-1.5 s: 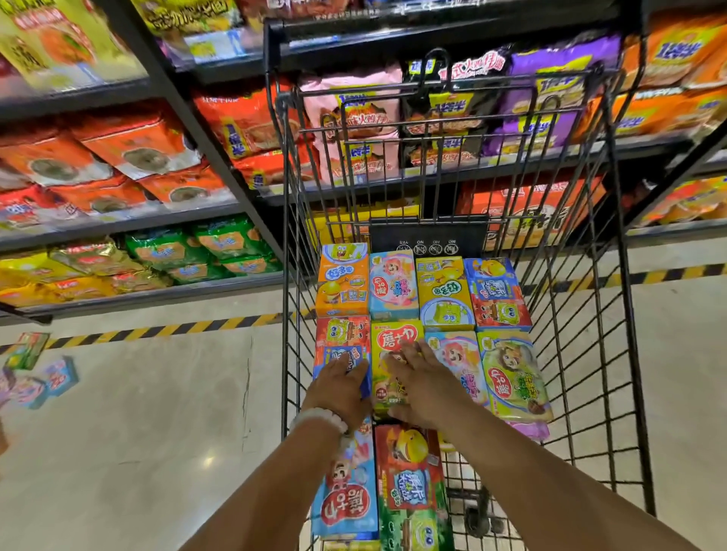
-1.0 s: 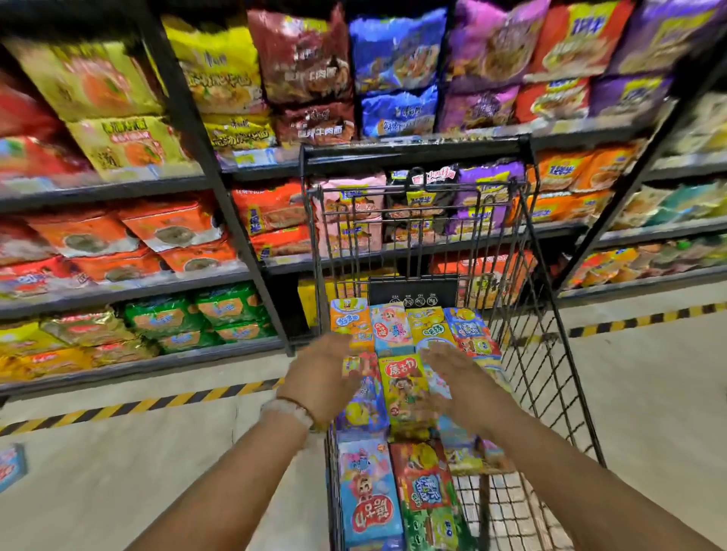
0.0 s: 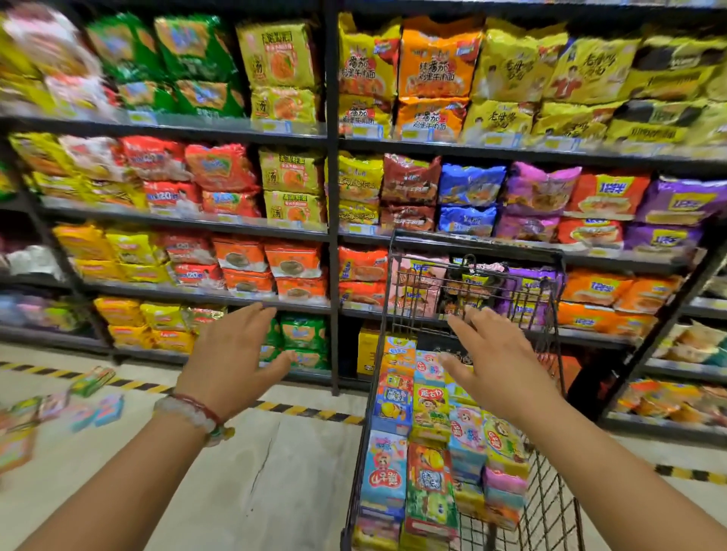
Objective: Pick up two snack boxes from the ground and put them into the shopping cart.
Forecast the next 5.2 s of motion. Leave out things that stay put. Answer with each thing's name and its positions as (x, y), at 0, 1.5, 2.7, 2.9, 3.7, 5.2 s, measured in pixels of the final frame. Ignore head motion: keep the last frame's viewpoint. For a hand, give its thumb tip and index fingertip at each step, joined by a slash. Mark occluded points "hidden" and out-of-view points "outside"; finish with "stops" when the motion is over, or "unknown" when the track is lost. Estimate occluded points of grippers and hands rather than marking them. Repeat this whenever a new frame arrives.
right hand: (436, 345)/(444, 301) outside outside outside outside outside

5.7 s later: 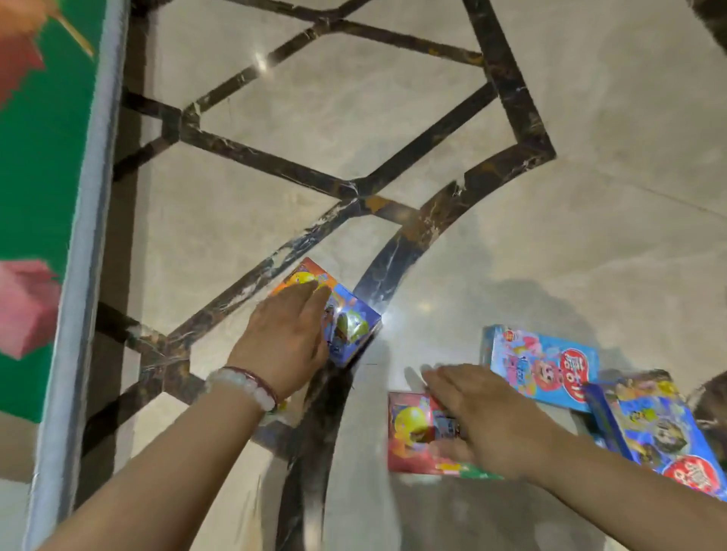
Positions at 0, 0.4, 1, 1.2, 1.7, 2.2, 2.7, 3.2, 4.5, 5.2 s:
blue and orange snack box: (332, 312) (332, 316) (316, 332) (317, 306) hidden hidden hidden hidden hidden hidden
red and green snack box: (438, 434) (438, 435) (443, 377) (459, 347) hidden hidden hidden hidden hidden hidden
left hand: (317, 335)/(315, 308) (335, 328)/(368, 285) (323, 342)/(338, 296) (328, 314)/(309, 286) unknown
right hand: (424, 434)/(435, 387) (442, 487)/(440, 409) (442, 355)/(446, 344) (467, 329)/(464, 327) unknown

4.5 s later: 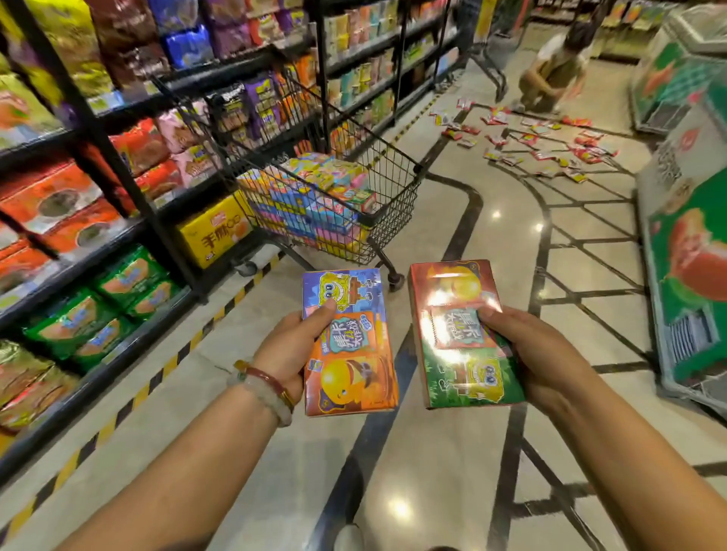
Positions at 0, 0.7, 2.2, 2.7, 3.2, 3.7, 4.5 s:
blue and orange snack box: (349, 340) (413, 233) (338, 191) (333, 199) (323, 209) (323, 197) (334, 202)
red and green snack box: (463, 332) (483, 263) (376, 209) (351, 235) (342, 234) (341, 230) (334, 217)
left hand: (337, 300)/(347, 310) (411, 199)/(418, 207) (329, 164)/(331, 174) (329, 182)/(305, 177) (341, 192)/(320, 191) (335, 179)/(316, 176) (295, 83)/(263, 63)
right hand: (476, 311)/(466, 312) (505, 202)/(495, 207) (375, 145)/(375, 151) (357, 175)/(351, 178) (344, 174)/(333, 177) (340, 175)/(327, 171) (335, 55)/(317, 33)

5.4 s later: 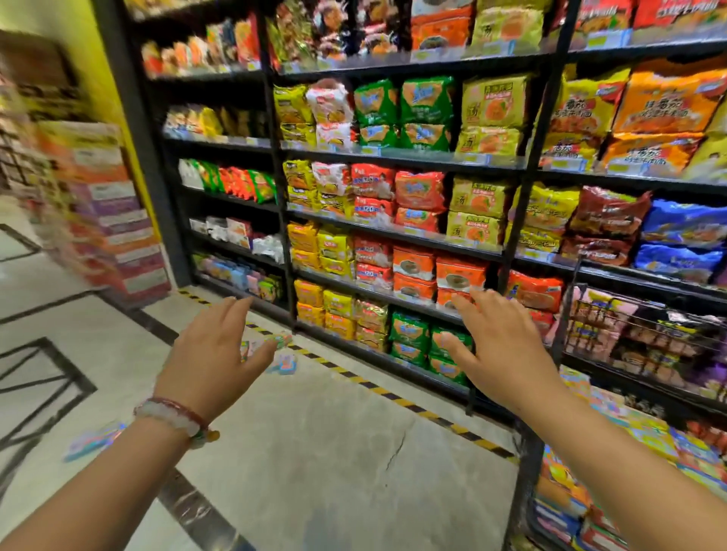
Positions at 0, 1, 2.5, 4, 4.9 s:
dark blue chocolate snack box: hidden (119, 439) (119, 439) (116, 444) (87, 394)
light blue and pink snack box: hidden (152, 436) (152, 436) (145, 435) (138, 381)
left hand: (268, 338)/(237, 306) outside outside (89, 452)/(113, 432) (86, 381)/(87, 382)
right hand: (430, 323)/(442, 282) (95, 303)/(121, 274) (31, 273)/(51, 267) (141, 437)/(155, 429) (141, 378)/(143, 378)

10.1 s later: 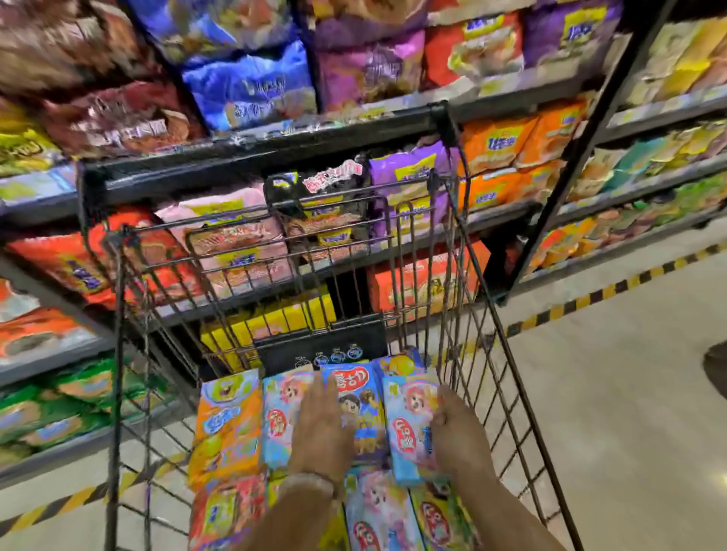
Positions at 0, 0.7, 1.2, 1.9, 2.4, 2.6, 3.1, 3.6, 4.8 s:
dark blue chocolate snack box: (357, 409) (350, 388) (349, 397) (349, 397) hidden hidden hidden hidden hidden
light blue and pink snack box: (413, 424) (400, 380) (410, 381) (410, 381) hidden hidden hidden hidden hidden
left hand: (356, 402)/(326, 366) (367, 407)/(349, 370) (245, 402)/(223, 350) unknown
right hand: (440, 406)/(431, 393) (386, 372)/(387, 344) (368, 404)/(375, 342) unknown

